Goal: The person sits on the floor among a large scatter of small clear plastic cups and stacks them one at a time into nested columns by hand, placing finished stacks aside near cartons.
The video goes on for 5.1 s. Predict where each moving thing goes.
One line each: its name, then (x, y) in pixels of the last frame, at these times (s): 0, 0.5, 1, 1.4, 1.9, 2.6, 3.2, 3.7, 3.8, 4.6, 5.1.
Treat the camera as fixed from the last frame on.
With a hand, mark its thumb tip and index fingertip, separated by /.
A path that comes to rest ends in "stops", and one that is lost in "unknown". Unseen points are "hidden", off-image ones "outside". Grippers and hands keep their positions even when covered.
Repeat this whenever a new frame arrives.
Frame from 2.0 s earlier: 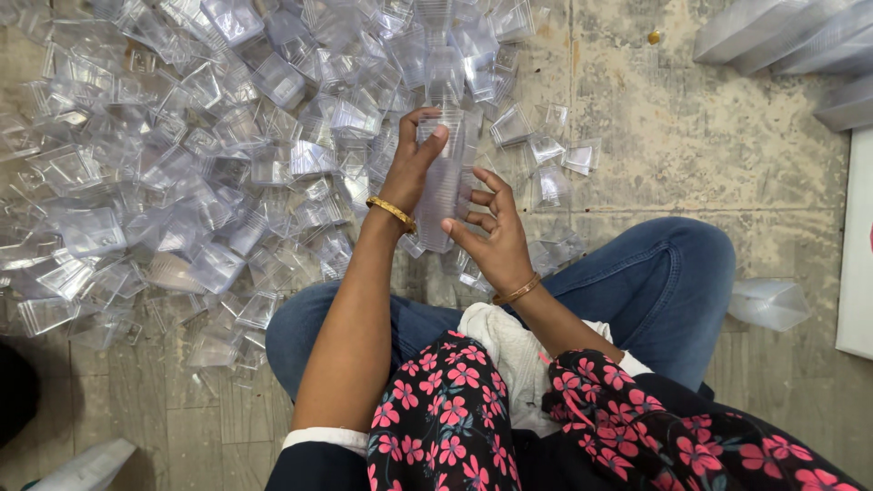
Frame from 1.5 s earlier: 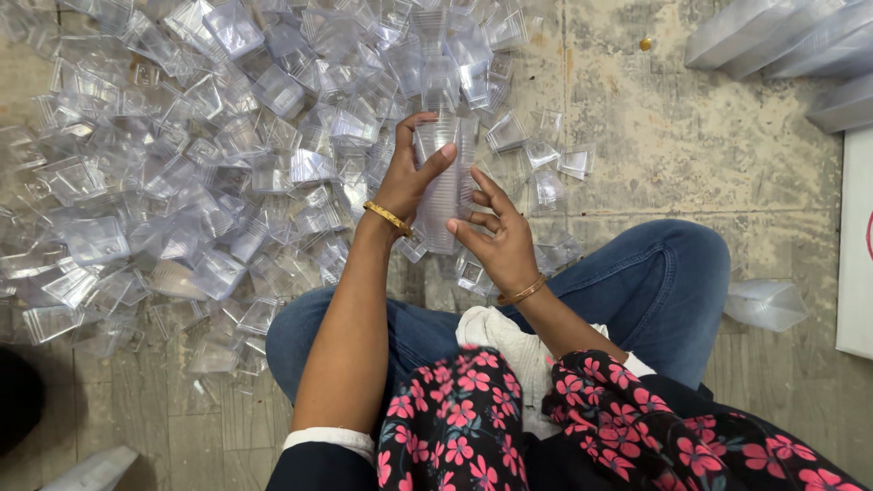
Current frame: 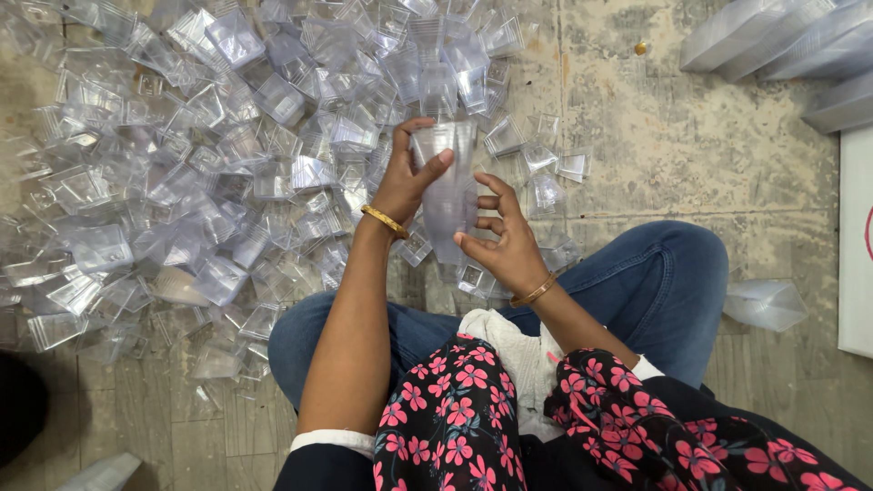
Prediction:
tall stack of clear plastic cups: (447, 191) (461, 226) (482, 226) (457, 204) (395, 167) (436, 206) (452, 210) (679, 110) (713, 94) (744, 54) (744, 54)
left hand: (451, 153)/(430, 118) (467, 179)/(473, 170) (472, 190)/(493, 184) (434, 164)/(452, 150) (338, 133)/(377, 114) (403, 147)/(437, 160) (429, 172)/(457, 184) (405, 167)/(427, 170) (411, 174)/(429, 177) (197, 321)/(155, 314) (287, 283)/(238, 260)
right hand: (457, 242)/(480, 176) (527, 189)/(571, 137) (523, 218)/(518, 211) (632, 192)/(668, 170) (732, 268)/(781, 242) (581, 146)/(576, 140) (479, 230)/(467, 183) (652, 113)/(682, 110) (681, 94)/(713, 86) (520, 215)/(510, 205) (528, 200)/(520, 189)

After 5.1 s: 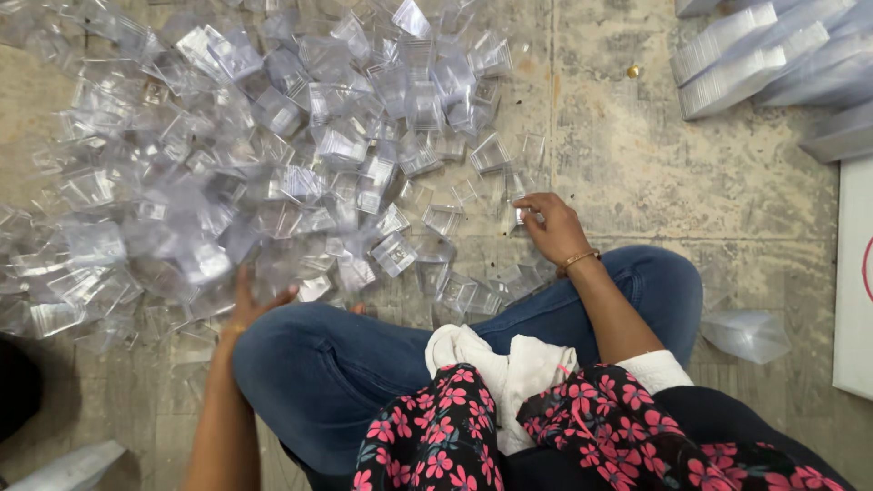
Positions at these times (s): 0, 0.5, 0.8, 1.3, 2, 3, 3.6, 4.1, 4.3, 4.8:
white cloth: (502, 371) (502, 371) (502, 371) (502, 371) (502, 371) (508, 339) (483, 325) (491, 319) (476, 338) (366, 342)
left hand: (286, 285)/(242, 261) (408, 169)/(376, 118) (326, 202)/(273, 199) (402, 193)/(400, 176) (430, 215)/(423, 204) (469, 306)/(457, 283) (343, 215)/(325, 205) (444, 295)/(442, 270) (432, 261)/(439, 239) (265, 281)/(241, 243)
right hand: (525, 215)/(517, 204) (520, 214)/(528, 185) (441, 317)/(404, 308) (474, 207)/(471, 175) (452, 253)/(450, 241) (475, 230)/(509, 233) (470, 246)/(500, 244) (476, 234)/(506, 236) (486, 253)/(512, 251) (468, 373)/(464, 334)

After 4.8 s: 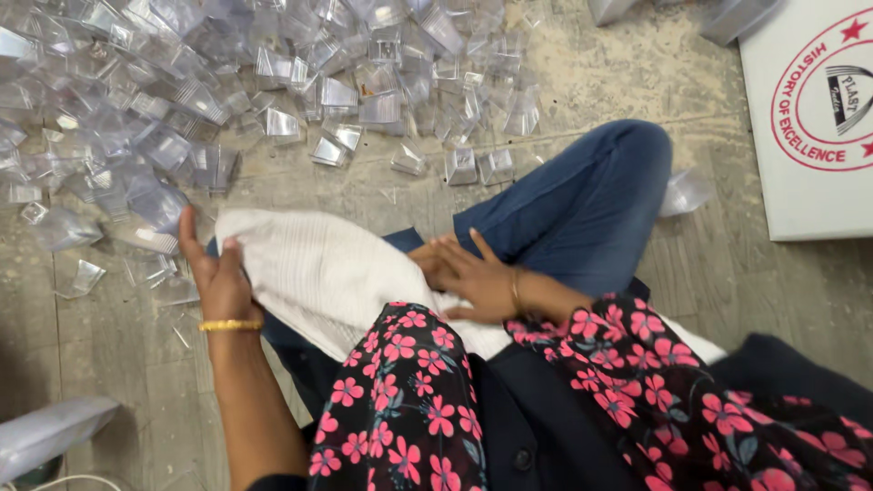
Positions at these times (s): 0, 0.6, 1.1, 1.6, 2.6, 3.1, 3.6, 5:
white cloth: (341, 280) (422, 253) (436, 258) (473, 280) (462, 249) stops
clear plastic cup: hidden hidden hidden (414, 176) (414, 176) (417, 180) (518, 132) (718, 179)
left hand: (238, 240)/(208, 205) (296, 283)/(282, 251) (327, 296)/(323, 271) (278, 405)/(297, 376) (358, 168)/(359, 160) (435, 198)/(414, 175) (379, 194)/(370, 160) (386, 162)/(388, 150)
right hand: (447, 308)/(438, 273) (557, 237)/(581, 187) (578, 216)/(584, 197) (703, 318)/(681, 313) (462, 189)/(461, 177) (442, 215)/(443, 171) (526, 188)/(531, 131) (687, 212)/(739, 166)

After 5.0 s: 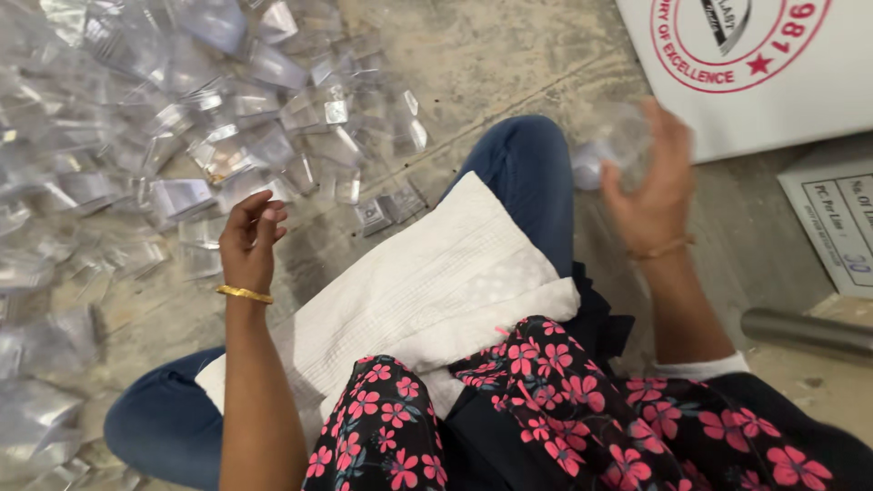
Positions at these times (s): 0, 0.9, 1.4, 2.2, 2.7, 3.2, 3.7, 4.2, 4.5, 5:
short cup stack with brown stain: (225, 153) (225, 153) (225, 153) (246, 162) (279, 168) (294, 159) (349, 189) (345, 182) (350, 176) (351, 166)
left hand: (274, 212)/(271, 195) (297, 214)/(293, 200) (339, 234)/(319, 190) (191, 251)/(182, 237) (295, 228)/(269, 218) (232, 198)/(222, 197) (258, 208)/(258, 209) (318, 201)/(299, 184) (324, 206)/(301, 186) (279, 205)/(249, 188)
right hand: (599, 167)/(635, 110) (478, 53)/(481, 46) (362, 179)/(351, 177) (275, 164)/(241, 157) (319, 184)/(289, 158) (330, 193)/(317, 130) (380, 206)/(366, 161) (373, 161)/(354, 144) (376, 148)/(358, 146) (378, 135)/(355, 141)

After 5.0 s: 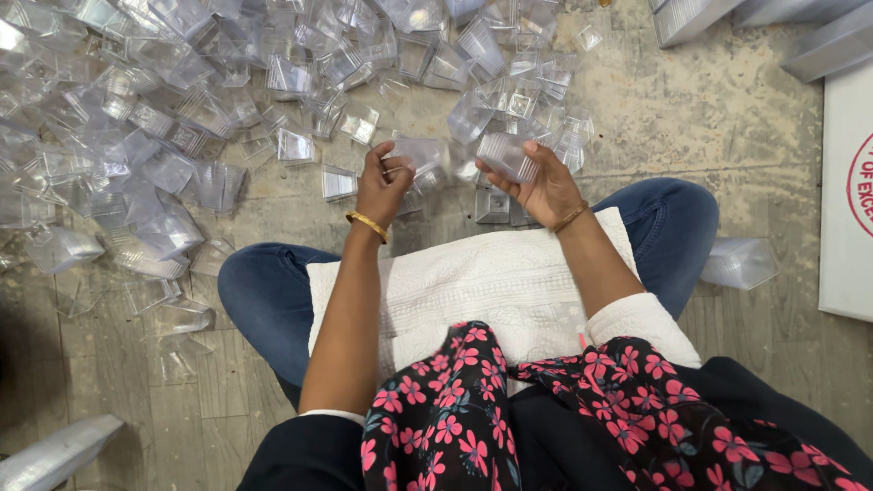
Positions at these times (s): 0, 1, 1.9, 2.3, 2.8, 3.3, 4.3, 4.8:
short cup stack with brown stain: (507, 158) (513, 153) (501, 165) (492, 168) (507, 172) (474, 177) (730, 253) hidden
short stack of clear plastic cups: hidden hidden (442, 178) (437, 181) (434, 169) (436, 168) (487, 200) (518, 220)
left hand: (410, 164)/(391, 139) (441, 215)/(441, 209) (448, 199)/(440, 144) (444, 203)/(446, 158) (428, 190)/(418, 150) (425, 189)/(423, 146) (392, 200)/(379, 194) (498, 230)/(503, 229)
right hand: (532, 142)/(503, 140) (524, 162)/(526, 129) (500, 195)/(510, 138) (489, 203)/(486, 144) (501, 202)/(510, 144) (461, 214)/(472, 142) (721, 267)/(763, 233) (528, 254)/(538, 190)

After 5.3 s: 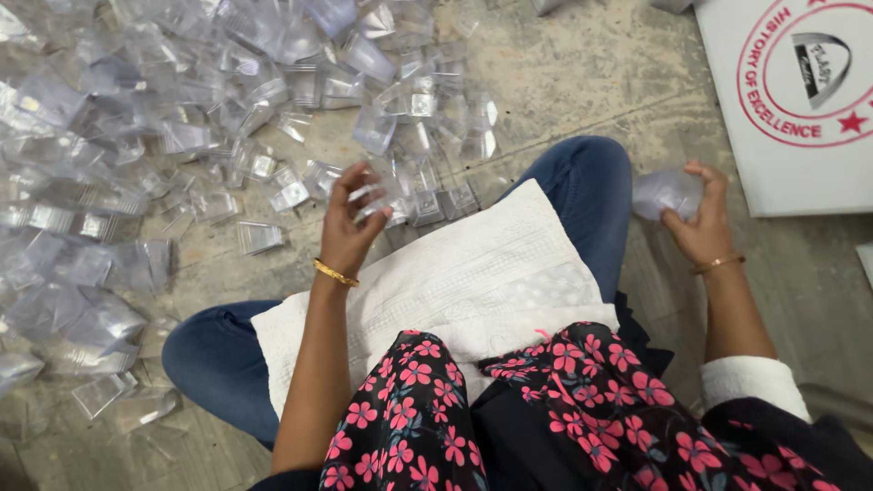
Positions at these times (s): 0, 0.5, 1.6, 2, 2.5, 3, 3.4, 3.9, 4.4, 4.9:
short stack of clear plastic cups: (379, 191) (377, 203) (334, 201) (338, 197) (350, 210) (378, 206) (377, 200) (380, 201) (396, 196) (358, 182)
left hand: (388, 214)/(366, 171) (389, 214)/(373, 173) (331, 202)/(329, 184) (341, 202)/(339, 186) (358, 202)/(355, 188) (397, 217)/(376, 177) (393, 211)/(371, 176) (399, 217)/(380, 170) (403, 213)/(387, 167) (345, 182)/(350, 161)
right hand: (666, 209)/(694, 167) (615, 128)/(614, 104) (653, 203)/(679, 153) (665, 202)/(697, 149) (440, 199)/(435, 181) (434, 187)/(433, 185) (452, 156)/(448, 148) (444, 145)/(432, 136) (431, 171)/(425, 168) (455, 147)/(453, 143)

